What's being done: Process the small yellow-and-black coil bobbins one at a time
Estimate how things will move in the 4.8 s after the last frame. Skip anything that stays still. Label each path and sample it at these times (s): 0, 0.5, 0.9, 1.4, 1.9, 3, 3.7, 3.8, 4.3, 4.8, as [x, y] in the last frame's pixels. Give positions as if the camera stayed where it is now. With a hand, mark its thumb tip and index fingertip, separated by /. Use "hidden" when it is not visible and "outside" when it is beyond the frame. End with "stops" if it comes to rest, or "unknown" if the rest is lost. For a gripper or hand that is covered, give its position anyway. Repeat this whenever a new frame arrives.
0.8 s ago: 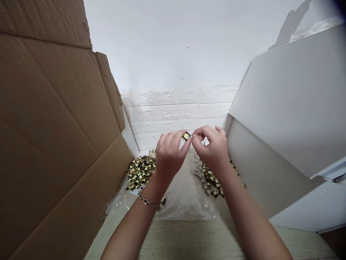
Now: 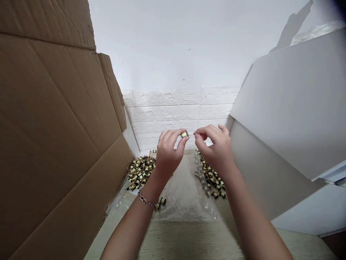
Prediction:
small yellow-and-black coil bobbin: [184, 134] [186, 136] [188, 136] [189, 138] [188, 139] [189, 137] [193, 135] [193, 135] [188, 138] [186, 136]
left hand: [187, 138]/[186, 131] [189, 139]/[190, 133] [191, 138]/[191, 134] [188, 137]/[192, 139] [190, 137]/[190, 144] [187, 135]/[190, 139] [192, 139]/[191, 129] [202, 151]/[189, 125] [192, 143]/[189, 135] [190, 139]/[190, 133]
right hand: [197, 136]/[195, 138] [196, 136]/[193, 139] [196, 136]/[194, 139] [195, 138]/[193, 140] [193, 138]/[191, 140] [196, 136]/[193, 139] [202, 135]/[202, 139] [201, 135]/[202, 139] [197, 137]/[196, 142] [195, 136]/[193, 139]

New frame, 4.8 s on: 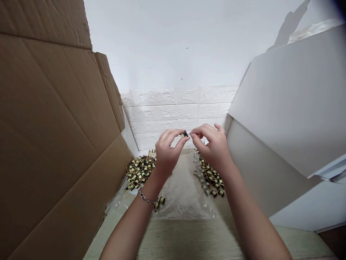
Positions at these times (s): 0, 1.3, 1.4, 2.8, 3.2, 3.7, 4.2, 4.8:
left hand: [188, 138]/[188, 132] [185, 135]/[188, 140] [186, 138]/[183, 130] [187, 140]/[185, 134] [190, 140]/[187, 135] [187, 136]/[191, 138] [187, 135]/[192, 139] [187, 136]/[190, 136]

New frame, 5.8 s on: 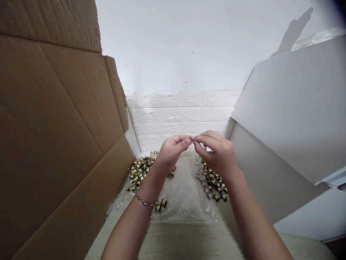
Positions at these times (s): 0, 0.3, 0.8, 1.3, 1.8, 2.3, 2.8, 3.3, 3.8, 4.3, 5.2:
left hand: [192, 139]/[194, 140] [192, 139]/[193, 141] [190, 138]/[199, 140] [184, 136]/[191, 140] [187, 137]/[193, 142] [188, 136]/[194, 141] [191, 138]/[198, 138] [193, 140]/[200, 138] [193, 139]/[200, 139] [192, 139]/[199, 146] [190, 137]/[199, 143]

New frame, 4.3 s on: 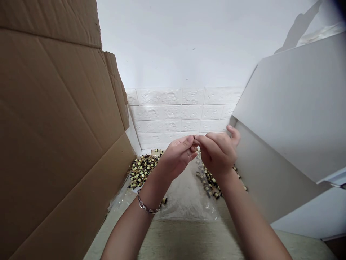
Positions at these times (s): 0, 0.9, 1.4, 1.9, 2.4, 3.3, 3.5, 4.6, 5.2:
small yellow-and-black coil bobbin: [194, 139] [195, 138] [194, 140] [193, 139] [204, 133] [187, 134] [189, 135] [189, 136] [186, 137]
left hand: [193, 136]/[200, 143] [191, 135]/[199, 140] [191, 136]/[200, 141] [190, 134]/[203, 140] [191, 137]/[190, 128] [191, 139]/[188, 131] [193, 140]/[191, 133] [193, 141]/[191, 134] [191, 140]/[188, 134]
right hand: [201, 139]/[197, 140] [196, 139]/[194, 136] [198, 140]/[193, 141] [197, 140]/[193, 139] [206, 127]/[203, 129] [203, 127]/[196, 129] [205, 126]/[197, 129] [201, 129]/[198, 131] [202, 130]/[200, 134]

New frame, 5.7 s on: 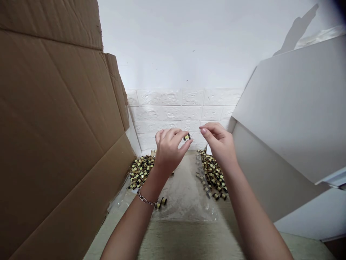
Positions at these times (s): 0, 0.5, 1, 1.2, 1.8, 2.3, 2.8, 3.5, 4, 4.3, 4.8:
right hand: [203, 129]/[200, 129] [194, 133]/[192, 134] [194, 134]/[192, 135] [193, 135]/[192, 136] [195, 133]/[194, 136] [197, 132]/[195, 135] [199, 131]/[198, 133] [201, 130]/[198, 132] [196, 132]/[194, 134] [195, 134]/[192, 136] [195, 134]/[194, 138]

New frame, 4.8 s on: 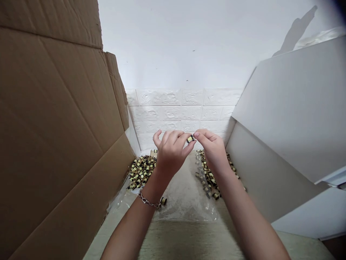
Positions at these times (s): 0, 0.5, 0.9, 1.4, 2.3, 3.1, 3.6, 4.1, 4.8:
left hand: [193, 141]/[190, 138] [194, 142]/[192, 138] [193, 142]/[190, 139] [190, 142]/[186, 142] [188, 140]/[187, 137] [192, 139]/[194, 139] [194, 143]/[197, 142] [192, 142]/[196, 141] [190, 144]/[192, 145]
right hand: [196, 134]/[194, 138] [197, 134]/[196, 137] [196, 134]/[195, 137] [191, 138]/[189, 139] [191, 144]/[185, 140] [216, 132]/[213, 139] [196, 142]/[196, 143] [196, 141]/[194, 143] [194, 143]/[193, 144]

